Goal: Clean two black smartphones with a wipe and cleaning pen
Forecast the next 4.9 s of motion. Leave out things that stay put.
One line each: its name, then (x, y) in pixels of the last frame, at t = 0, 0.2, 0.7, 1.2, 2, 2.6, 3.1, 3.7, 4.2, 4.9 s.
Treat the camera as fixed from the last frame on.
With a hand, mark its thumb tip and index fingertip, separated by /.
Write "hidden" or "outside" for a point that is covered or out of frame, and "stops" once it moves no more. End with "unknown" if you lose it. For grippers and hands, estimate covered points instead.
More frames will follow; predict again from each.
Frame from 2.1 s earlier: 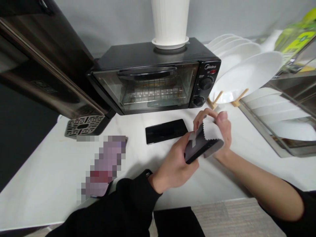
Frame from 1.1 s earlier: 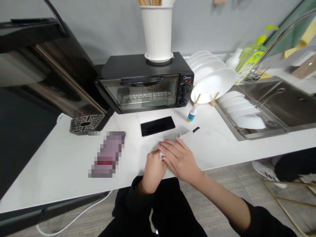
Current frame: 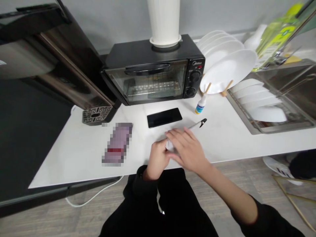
black smartphone with oval camera bump: (187, 132) (183, 134) (185, 134) (183, 133) (186, 135) (184, 133) (187, 133) (188, 134) (185, 135) (181, 137)
light gray cleaning wipe: (180, 137) (196, 125) (183, 136) (186, 135) (183, 133) (184, 130) (180, 134) (184, 133) (185, 132) (199, 128)
right hand: (168, 150)/(169, 131) (173, 143)/(176, 126) (169, 153)/(171, 130) (171, 149)/(176, 124) (171, 136)/(171, 134) (176, 130)/(173, 131) (171, 135)/(172, 136) (176, 131)/(174, 134) (167, 138)/(167, 138) (200, 124)/(193, 135)

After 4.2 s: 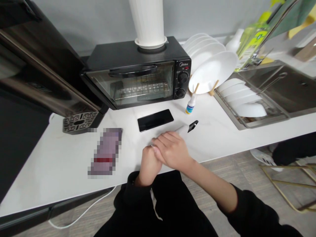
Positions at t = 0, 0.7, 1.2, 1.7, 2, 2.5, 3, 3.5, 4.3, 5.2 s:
black smartphone with oval camera bump: (178, 137) (174, 139) hidden hidden hidden (180, 144) (174, 144) (175, 142) (178, 141) (179, 142)
light gray cleaning wipe: (178, 134) (191, 129) (192, 129) (194, 129) (174, 158) (219, 139) (181, 136) (190, 134) (168, 149) (168, 147)
right hand: (159, 142)/(160, 142) (191, 125)/(185, 136) (174, 138)/(169, 142) (163, 152)/(168, 152) (174, 151)/(175, 154) (234, 130)/(217, 131) (174, 158)/(178, 136) (184, 155)/(184, 134) (165, 182)/(162, 152) (165, 182)/(160, 151)

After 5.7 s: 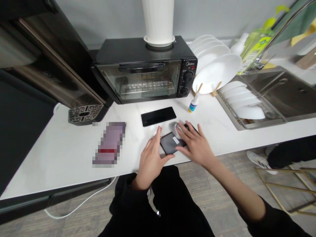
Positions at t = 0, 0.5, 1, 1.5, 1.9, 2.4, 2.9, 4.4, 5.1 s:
light gray cleaning wipe: (181, 130) (181, 133) (187, 129) (190, 129) (184, 130) (168, 140) (170, 140) (172, 145) (168, 144)
right hand: (171, 152)/(172, 130) (174, 157)/(175, 134) (172, 153)/(178, 127) (176, 153)/(182, 127) (172, 159)/(175, 132) (168, 166)/(171, 132) (169, 171)/(171, 139) (166, 173)/(167, 140) (165, 170)/(168, 138)

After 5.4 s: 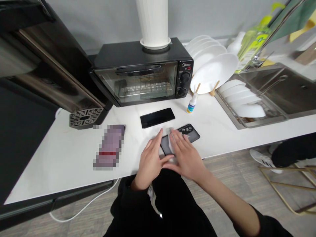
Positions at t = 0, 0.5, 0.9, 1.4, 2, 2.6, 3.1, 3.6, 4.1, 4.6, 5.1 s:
black smartphone with oval camera bump: (181, 139) (181, 138) (183, 138) (180, 138) (172, 133) stops
black smartphone with barcode sticker: (157, 118) (157, 118) (157, 118) (157, 118) (157, 118) (157, 114) (173, 139) (173, 139) (171, 138) (176, 136) (172, 137)
light gray cleaning wipe: (174, 140) (166, 145) (166, 146) (162, 151) (194, 127) (184, 128) (192, 121) (187, 123) (181, 125) (171, 136) (184, 124)
left hand: (170, 153)/(163, 129) (168, 152)/(162, 128) (167, 152)/(162, 128) (163, 151)/(161, 128) (159, 135)/(153, 116) (147, 124)/(148, 118) (167, 142)/(166, 136) (168, 155)/(164, 133) (167, 153)/(160, 129) (166, 153)/(159, 128) (167, 152)/(161, 129)
right hand: (165, 165)/(172, 133) (162, 172)/(165, 140) (160, 175)/(163, 141) (154, 178)/(157, 144) (189, 142)/(192, 121) (184, 142)/(182, 122) (184, 142)/(191, 117) (184, 141)/(184, 122) (176, 141)/(178, 122) (168, 148)/(162, 135) (177, 142)/(180, 122)

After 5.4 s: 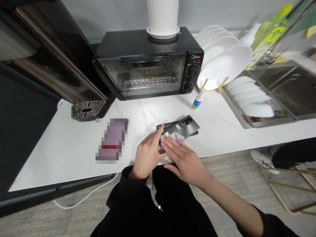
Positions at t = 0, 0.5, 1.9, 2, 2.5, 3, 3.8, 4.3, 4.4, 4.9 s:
light gray cleaning wipe: (174, 139) (175, 132) (187, 135) (189, 122) (186, 127) (182, 141) (185, 120) (191, 120) (183, 121) (192, 118)
right hand: (164, 166)/(162, 141) (160, 160)/(164, 131) (179, 151)/(179, 129) (180, 141)/(183, 121) (179, 147)/(180, 126) (176, 158)/(173, 136) (173, 140)/(177, 120) (178, 139)/(182, 119) (171, 142)/(174, 121) (177, 138)/(183, 117)

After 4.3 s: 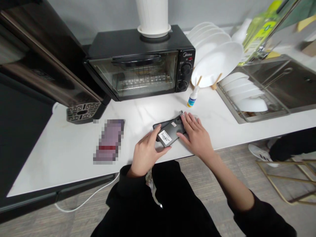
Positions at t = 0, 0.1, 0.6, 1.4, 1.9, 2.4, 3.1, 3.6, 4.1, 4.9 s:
light gray cleaning wipe: (187, 118) (179, 119) (188, 116) (167, 138) (168, 134) (177, 122) (167, 139) (173, 125) (179, 116) (177, 125)
right hand: (175, 137)/(178, 117) (168, 140)/(170, 119) (174, 136)/(179, 115) (156, 169)/(158, 140) (157, 160)/(159, 133) (165, 145)/(168, 122) (158, 164)/(158, 136) (162, 145)/(164, 123) (168, 139)/(172, 117) (167, 149)/(168, 124)

